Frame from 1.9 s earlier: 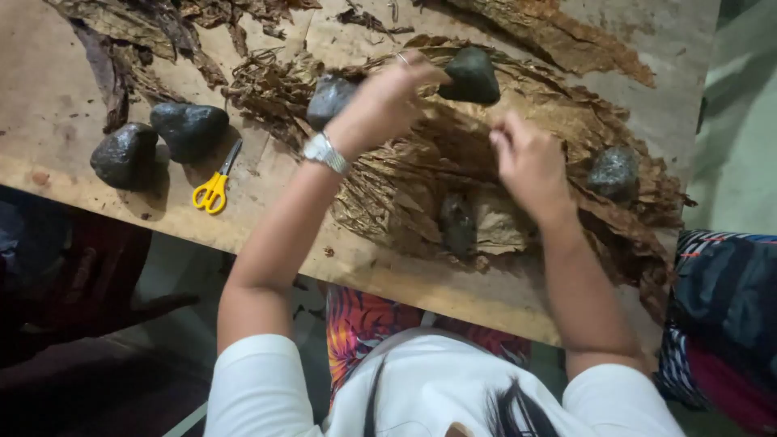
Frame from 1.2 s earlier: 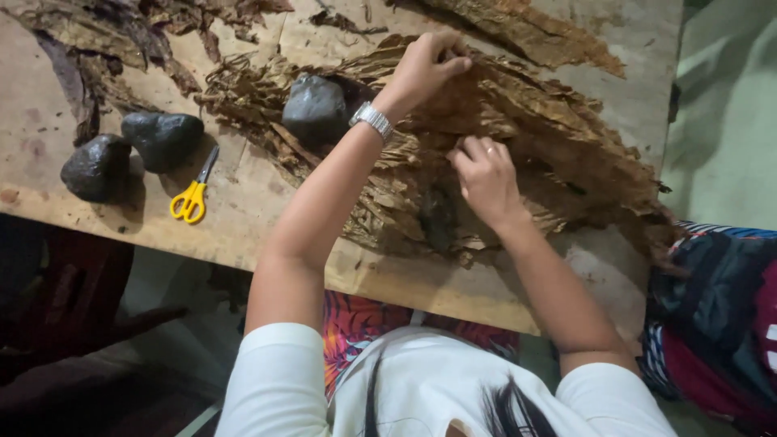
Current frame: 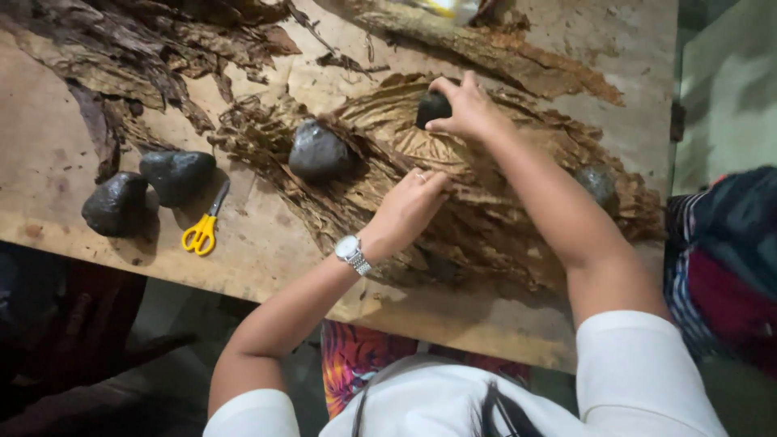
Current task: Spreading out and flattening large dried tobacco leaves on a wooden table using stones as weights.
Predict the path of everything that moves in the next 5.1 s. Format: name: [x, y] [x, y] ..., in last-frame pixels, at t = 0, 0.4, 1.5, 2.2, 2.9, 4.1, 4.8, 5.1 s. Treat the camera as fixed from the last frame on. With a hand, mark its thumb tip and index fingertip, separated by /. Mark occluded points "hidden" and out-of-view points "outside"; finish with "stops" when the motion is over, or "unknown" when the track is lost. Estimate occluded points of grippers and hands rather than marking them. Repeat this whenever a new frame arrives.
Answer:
large dried tobacco leaf: [486, 218] [482, 195] [481, 178] [480, 185] [473, 183] [472, 197] [464, 198] [464, 198]
black angular stone: [435, 109] [454, 79] [448, 93] [453, 111] stops
left hand: [440, 194]/[442, 194] [463, 140]/[463, 141] [443, 69]/[447, 69] [311, 155]/[306, 134] [313, 147]/[313, 126] [213, 133]/[225, 124] [245, 137]/[225, 121] [224, 129]/[226, 127]
right hand: [426, 128]/[432, 94] [443, 91]/[452, 59] [439, 115]/[452, 67] [381, 127]/[376, 119] [367, 118]/[366, 100] [520, 291]/[519, 280] [516, 290]/[513, 281] [513, 290]/[510, 281]

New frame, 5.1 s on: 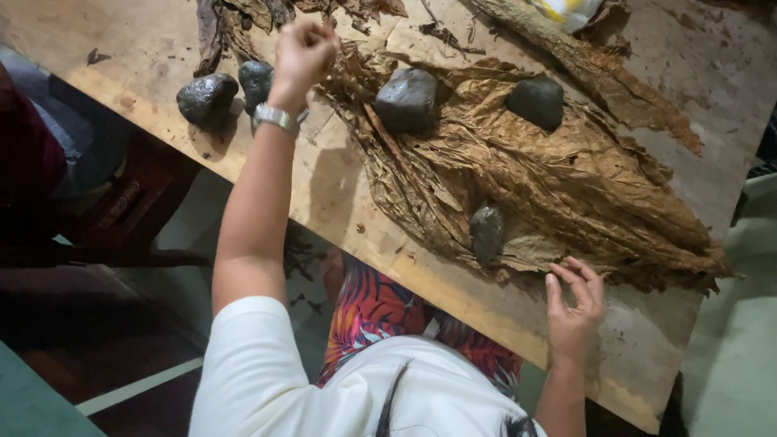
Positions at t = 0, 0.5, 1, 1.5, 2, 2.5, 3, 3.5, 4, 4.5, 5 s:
large dried tobacco leaf: [534, 176] [532, 172] [542, 188] [542, 190] [535, 197] [534, 197] [528, 197] [526, 197] [526, 198] [525, 202] [504, 189]
gray oval stone: [487, 233] [487, 233] [487, 233] [484, 224] [511, 253] [531, 258] [548, 227] [534, 249] [549, 249] [520, 268] [522, 281]
left hand: [333, 46]/[337, 44] [361, 84]/[357, 78] [415, 130]/[441, 122] [454, 183]/[476, 174] [454, 202]/[464, 199] [468, 209]/[474, 200] [473, 217]/[474, 212] [446, 218]/[446, 220] [464, 230]/[462, 227] [446, 252]/[447, 251] [440, 266]/[453, 260]
right hand: [552, 277]/[552, 268] [550, 278]/[551, 270] [535, 300]/[535, 289] [471, 237]/[496, 210] [523, 261]/[535, 221] [547, 239]/[546, 223] [520, 242]/[523, 229] [504, 257]/[509, 251] [525, 261]/[522, 245] [498, 280]/[495, 263] [496, 278]/[501, 257]

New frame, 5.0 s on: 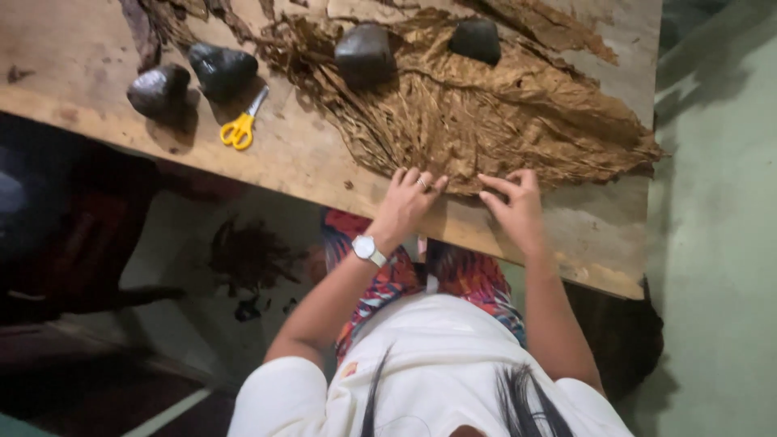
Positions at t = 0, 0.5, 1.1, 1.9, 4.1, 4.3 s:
large dried tobacco leaf: [474, 109] [476, 103] [476, 97] [486, 88] [515, 95] [531, 92]
gray oval stone: [505, 194] [443, 152] [451, 149] [466, 154] stops
speckled rough stone: hidden hidden hidden hidden [680, 152] [724, 159]
left hand: [433, 194]/[444, 184] [426, 193]/[435, 185] [384, 141]/[397, 128] [332, 120]/[333, 104] [631, 166]/[612, 132] [657, 140]/[622, 129]
right hand: [484, 196]/[483, 175] [449, 129]/[444, 114] [440, 147]/[454, 121] [381, 159]/[372, 143] [718, 147]/[705, 146] [767, 154]/[765, 157]

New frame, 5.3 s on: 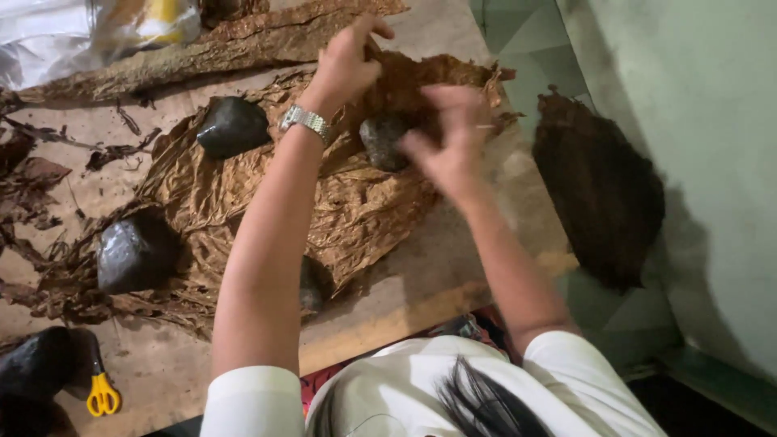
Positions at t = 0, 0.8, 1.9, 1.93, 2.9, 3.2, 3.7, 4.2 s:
large dried tobacco leaf: [322, 194] [326, 180] [294, 182] [292, 183] [309, 186] [292, 192] [273, 205] [284, 201]
left hand: [366, 68]/[391, 40] [385, 30]/[378, 46] [323, 63]/[309, 27] unknown
right hand: [400, 141]/[428, 88] [522, 86]/[517, 89] [422, 189]/[410, 186] [423, 192]/[411, 187] [430, 249]/[425, 244] [424, 254]/[417, 238] [427, 168]/[415, 106] [407, 152]/[418, 99]

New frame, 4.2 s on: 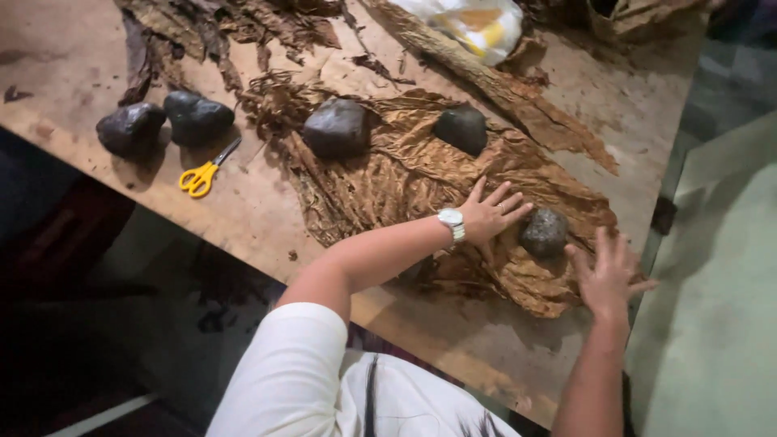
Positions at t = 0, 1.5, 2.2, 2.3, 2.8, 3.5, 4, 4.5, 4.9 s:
large dried tobacco leaf: [437, 194] [422, 202] [435, 189] [432, 185] [417, 172] [420, 176] [405, 184] [411, 190] [403, 189]
gray oval stone: [419, 269] [419, 269] [419, 269] [419, 269] [419, 269] [369, 234] [470, 218] [385, 255] [388, 250]
speckled rough stone: [544, 233] [555, 241] [559, 238] [555, 238] [529, 220] [534, 228] stops
left hand: [486, 263]/[527, 205] [265, 141]/[274, 119] [277, 118]/[309, 102] [281, 111]/[304, 99] [263, 93]/[285, 74] [342, 248]/[350, 229] [350, 261]/[358, 260] [343, 256]/[350, 253] [311, 247]/[313, 246]
right hand: [563, 247]/[593, 226] [529, 244]/[561, 220] [528, 236]/[559, 213] [525, 235]/[556, 211] [505, 220]/[535, 192] [378, 244]/[360, 214] [465, 213]/[465, 191] [371, 267]/[373, 237] [369, 263]/[373, 230]

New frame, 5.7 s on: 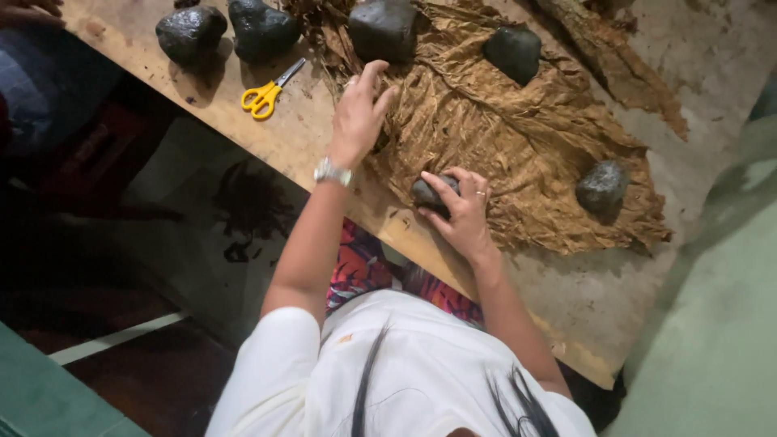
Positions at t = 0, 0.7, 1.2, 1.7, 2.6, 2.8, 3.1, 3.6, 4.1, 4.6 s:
large dried tobacco leaf: [498, 134] [498, 134] [512, 122] [498, 131] [498, 127] [489, 127] [491, 126] [502, 125] stops
black angular stone: [512, 53] [512, 53] [512, 53] [523, 42] [643, 38] [584, 78] [540, 87] [568, 81] [544, 49] [548, 58]
left hand: [395, 86]/[384, 68] [383, 85]/[384, 60] [513, 125]/[522, 104] [519, 140]/[530, 107] [488, 42]/[503, 23] [473, 20]/[479, 8] outside [512, 63]/[515, 8] [512, 61]/[512, 1] [478, 169]/[492, 124]
right hand: [421, 207]/[425, 174] [353, 237]/[374, 166] [509, 132]/[508, 123] [526, 65]/[543, 42] [643, 37]/[654, 13] [556, 92]/[583, 58] [525, 99]/[536, 65] [543, 85]/[558, 61] [524, 54]/[554, 36] [560, 59]/[598, 40]

